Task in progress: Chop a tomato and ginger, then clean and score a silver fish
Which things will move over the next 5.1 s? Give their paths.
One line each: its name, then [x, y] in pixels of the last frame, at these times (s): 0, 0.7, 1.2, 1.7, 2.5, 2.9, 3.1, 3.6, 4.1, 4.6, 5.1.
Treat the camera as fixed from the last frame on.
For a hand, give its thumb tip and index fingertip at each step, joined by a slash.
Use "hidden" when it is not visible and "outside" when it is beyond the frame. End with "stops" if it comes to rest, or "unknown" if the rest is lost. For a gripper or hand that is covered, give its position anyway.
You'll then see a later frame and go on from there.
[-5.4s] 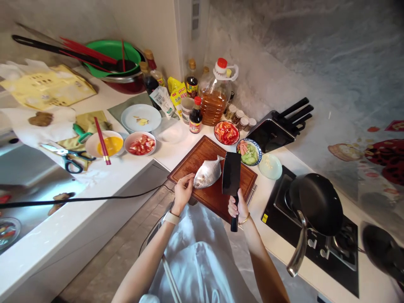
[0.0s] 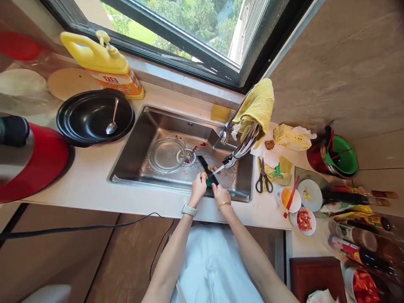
black cleaver: [208, 171] [221, 172] [234, 180] [234, 183] [207, 179] [218, 166] [218, 166] [222, 171] [217, 175] [216, 180] [223, 165]
right hand: [215, 184]/[217, 190] [228, 183]/[228, 192] [237, 186]/[236, 193] [237, 187]/[235, 195] [215, 196]/[218, 202] [223, 177]/[221, 188] [226, 176]/[223, 187] [230, 186]/[228, 197] [229, 191]/[231, 196] [228, 196]/[231, 201] [229, 180]/[228, 189]

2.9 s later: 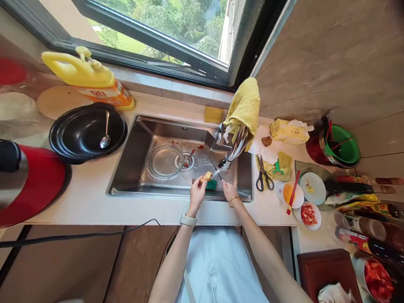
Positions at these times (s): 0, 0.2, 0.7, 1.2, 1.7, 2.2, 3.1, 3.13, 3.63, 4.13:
black cleaver: [215, 168] [216, 169] [219, 174] [215, 178] [214, 183] [220, 167] [214, 184] [214, 184] [212, 177] [225, 171]
knob of ginger: [207, 176] [206, 174] [209, 177] [211, 177] [213, 178] [214, 178] [216, 176] [216, 176] [215, 174] [215, 172]
left hand: [206, 180]/[205, 177] [206, 178]/[204, 174] [209, 173]/[210, 174] [216, 177]/[215, 180] [218, 177]/[217, 173] [216, 180]/[216, 180] [218, 179]/[218, 177] [219, 179]/[218, 177] [217, 182]/[217, 184] [214, 174]/[216, 172]
right hand: [222, 180]/[221, 190] [224, 178]/[222, 190] [228, 188]/[228, 199] [228, 193]/[231, 197] [227, 199]/[231, 203] [228, 181]/[227, 190] [226, 201]/[229, 206] [226, 201]/[229, 206] [222, 193]/[226, 197] [231, 178]/[229, 189]

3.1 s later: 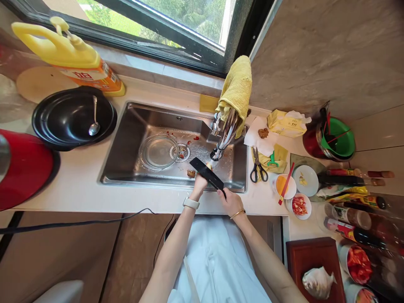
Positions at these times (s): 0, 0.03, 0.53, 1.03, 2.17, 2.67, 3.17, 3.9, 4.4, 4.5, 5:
black cleaver: [208, 174] [208, 174] [205, 168] [219, 162] [201, 155] [208, 156] [214, 156] [299, 283] outside outside outside
knob of ginger: [209, 167] [209, 167] [209, 165] [208, 162] [195, 166] [211, 163] [240, 206] [285, 273] outside outside outside
left hand: [212, 170]/[212, 168] [212, 170]/[212, 168] [210, 173]/[210, 174] [207, 164]/[209, 162] [196, 167]/[195, 165] [213, 167]/[209, 160] unknown
right hand: [219, 191]/[222, 196] [219, 191]/[222, 196] [215, 184]/[219, 187] [225, 169]/[223, 180] [205, 159]/[213, 165] unknown

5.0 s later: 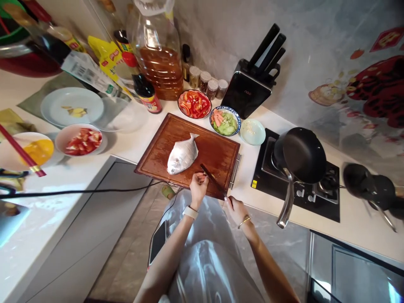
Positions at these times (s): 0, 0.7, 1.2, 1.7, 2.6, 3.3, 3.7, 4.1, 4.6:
knob of ginger: [204, 176] [207, 174] [208, 176] [208, 175] [206, 175] [207, 173] [205, 171] [235, 253] [215, 197]
left hand: [207, 176]/[204, 175] [209, 176]/[207, 178] [208, 176]/[206, 177] [208, 176]/[206, 177] [208, 176]/[206, 177] [205, 173]/[206, 164] [206, 171]/[205, 169] [208, 278]/[201, 244] [198, 293]/[196, 253]
right hand: [227, 197]/[226, 205] [228, 194]/[229, 204] [227, 187]/[225, 200] [228, 195]/[227, 205] [222, 189]/[221, 202] [221, 194]/[229, 192] [221, 195]/[228, 193] [222, 195]/[228, 194] [222, 191]/[227, 190]

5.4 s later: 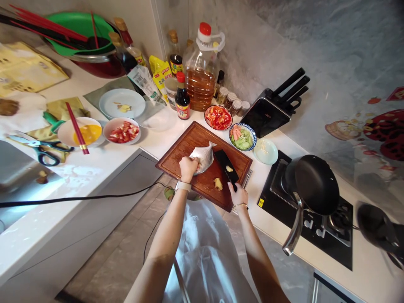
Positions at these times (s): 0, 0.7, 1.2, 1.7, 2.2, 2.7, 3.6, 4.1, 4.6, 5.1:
black cleaver: [227, 167] [227, 167] [227, 168] [225, 169] [226, 177] [231, 175] stops
thin ginger slice: [229, 168] [229, 168] [229, 169] [228, 170] hidden hidden [200, 161] stops
left hand: [197, 158]/[197, 162] [198, 159]/[196, 163] [201, 163]/[200, 166] [203, 163]/[200, 166] [227, 175]/[226, 173] unknown
right hand: [229, 183]/[233, 186] [230, 183]/[233, 187] [230, 184]/[233, 187] [228, 186]/[232, 188] [227, 190]/[232, 191] [235, 192]/[239, 193] stops

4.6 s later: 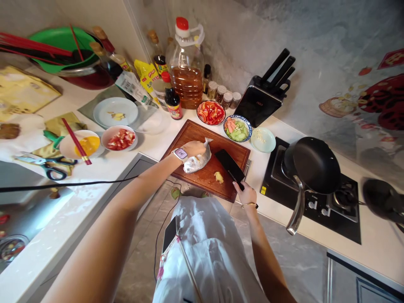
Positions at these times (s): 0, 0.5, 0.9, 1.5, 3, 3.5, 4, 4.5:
black cleaver: [230, 167] [232, 168] [233, 167] [232, 168] [231, 179] stops
right hand: [235, 183]/[239, 183] [236, 183]/[241, 185] [237, 183]/[242, 183] [236, 183]/[240, 184] [241, 196]/[237, 204] [243, 193]/[240, 204] [240, 191]/[236, 201] [240, 193]/[236, 202]

